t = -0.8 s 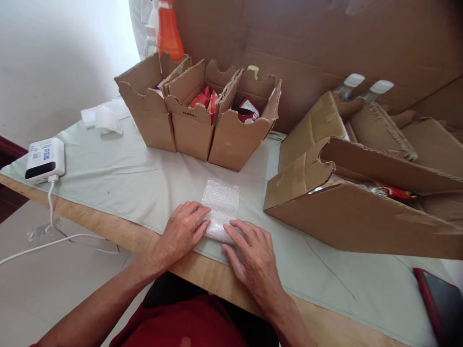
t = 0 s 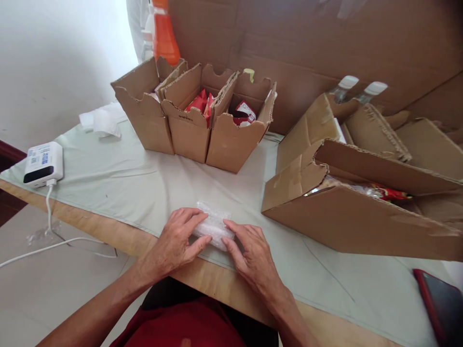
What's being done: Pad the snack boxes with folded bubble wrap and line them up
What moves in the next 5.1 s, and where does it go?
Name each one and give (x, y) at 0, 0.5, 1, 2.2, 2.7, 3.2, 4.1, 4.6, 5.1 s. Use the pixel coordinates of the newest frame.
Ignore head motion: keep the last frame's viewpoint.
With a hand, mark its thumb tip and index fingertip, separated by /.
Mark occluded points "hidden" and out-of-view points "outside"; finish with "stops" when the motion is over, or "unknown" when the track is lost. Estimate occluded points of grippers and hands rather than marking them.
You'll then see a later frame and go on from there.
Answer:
bubble wrap strip: (213, 227) (210, 220) (213, 239) hidden (452, 231) (370, 240) (413, 259) (409, 273) (325, 229)
cardboard box with cookie bag: (360, 202) (360, 202) (360, 202) (360, 202) (360, 202) (360, 202) (413, 233) (441, 251) (303, 238)
left hand: (206, 232)/(208, 216) (197, 222)/(194, 202) (212, 243)/(200, 208) (325, 216)/(345, 222) (312, 217)/(340, 225) (315, 214)/(341, 222) (312, 236)/(295, 191) (291, 238)/(274, 193) (244, 274)/(226, 217)
right hand: (225, 234)/(221, 222) (224, 233)/(220, 223) (225, 256)/(218, 244) unknown

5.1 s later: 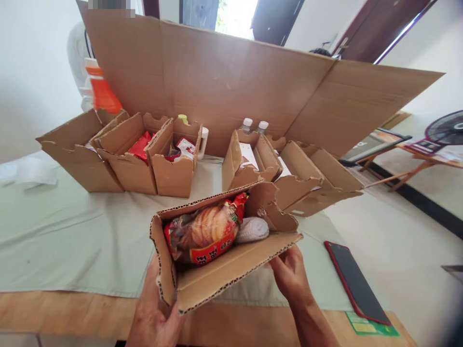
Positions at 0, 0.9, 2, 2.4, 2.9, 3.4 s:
bubble wrap strip: (252, 229) (220, 186) (221, 149) stops
cardboard box with cookie bag: (221, 243) (200, 207) (215, 158) stops
cardboard box with maroon and white pouch: (176, 159) (176, 159) (176, 159) (176, 159) (171, 167) (225, 226)
left hand: (192, 294)/(169, 242) (205, 305)/(185, 255) (223, 239)/(220, 210) (182, 275)/(194, 259) (153, 258)/(154, 240) (145, 248)/(128, 215)
right hand: (264, 244)/(257, 226) (230, 197)/(230, 179) (233, 203)/(227, 202) (204, 189)/(201, 176) (179, 183)/(175, 185) (284, 248)/(289, 217)

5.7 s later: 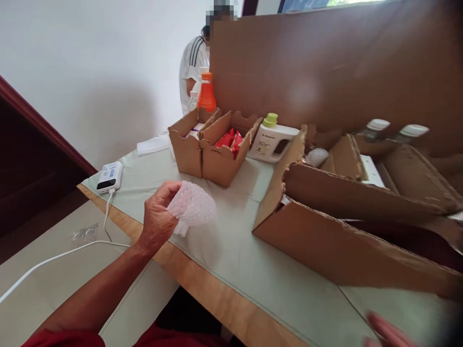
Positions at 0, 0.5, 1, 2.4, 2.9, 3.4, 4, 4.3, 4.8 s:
bubble wrap strip: (192, 205) (278, 284) (340, 336) (284, 293) (280, 307) (223, 271) (226, 231) (227, 232) (225, 234)
left hand: (191, 195)/(191, 191) (239, 274)/(262, 260) (210, 239)/(208, 243) (226, 246)/(227, 238) (209, 233)/(209, 231) (227, 206)/(231, 187) (205, 252)/(211, 231) (205, 258)/(212, 232) (206, 255)/(215, 245)

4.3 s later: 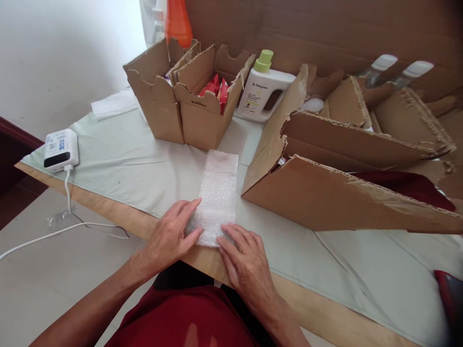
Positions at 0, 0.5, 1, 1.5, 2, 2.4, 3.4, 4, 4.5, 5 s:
bubble wrap strip: (218, 198) (215, 201) (212, 201) (215, 213) (212, 219) (214, 214) hidden (386, 192) (334, 192) (312, 192)
left hand: (196, 227)/(202, 200) (197, 223)/(206, 213) (196, 227)/(205, 218) (202, 234)/(212, 221) (199, 229)/(208, 214) (203, 209)/(208, 197) (296, 180)/(322, 180) (269, 195)/(301, 199) (266, 196)/(299, 199) (266, 197)/(297, 198)
right hand: (228, 245)/(216, 239) (232, 239)/(224, 231) (228, 232)/(222, 220) (231, 235)/(222, 225) (225, 231)/(218, 222) (223, 219)/(229, 203) unknown

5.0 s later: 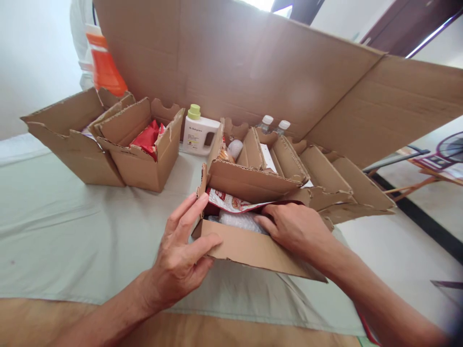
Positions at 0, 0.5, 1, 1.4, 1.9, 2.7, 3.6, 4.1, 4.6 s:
bubble wrap strip: (240, 222) (249, 227) (253, 219) (216, 291) (231, 264) (172, 218) (202, 153) (201, 150) (201, 150)
cardboard box with maroon and white pouch: (255, 224) (255, 224) (256, 217) (232, 285) (257, 258) (147, 221) (191, 161) (189, 155) (189, 155)
left hand: (198, 242)/(220, 241) (201, 247)/(212, 229) (212, 238)/(204, 205) (158, 307)/(160, 296) (184, 291)/(173, 244) (145, 322)/(115, 284) (199, 227)/(191, 191) (184, 260)/(193, 235) (166, 287)/(181, 269)
right hand: (260, 214)/(263, 221) (301, 245)/(282, 237) (280, 243)/(276, 235) (269, 319)/(267, 288) (276, 288)/(274, 281) (197, 199)/(206, 174) (204, 201)/(201, 196) (202, 203)/(197, 201) (139, 175)/(142, 148)

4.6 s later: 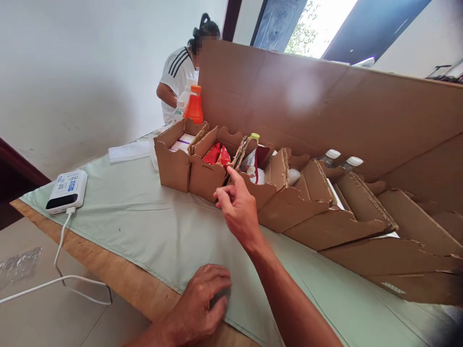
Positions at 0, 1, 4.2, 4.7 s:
cardboard box with red snack bag: (215, 166) (262, 286) (272, 229) (272, 229)
left hand: (222, 298)/(237, 286) (167, 268)/(153, 226) (140, 160)/(136, 154) (134, 157)/(133, 154)
right hand: (220, 191)/(224, 170) (364, 345)/(353, 307) unknown

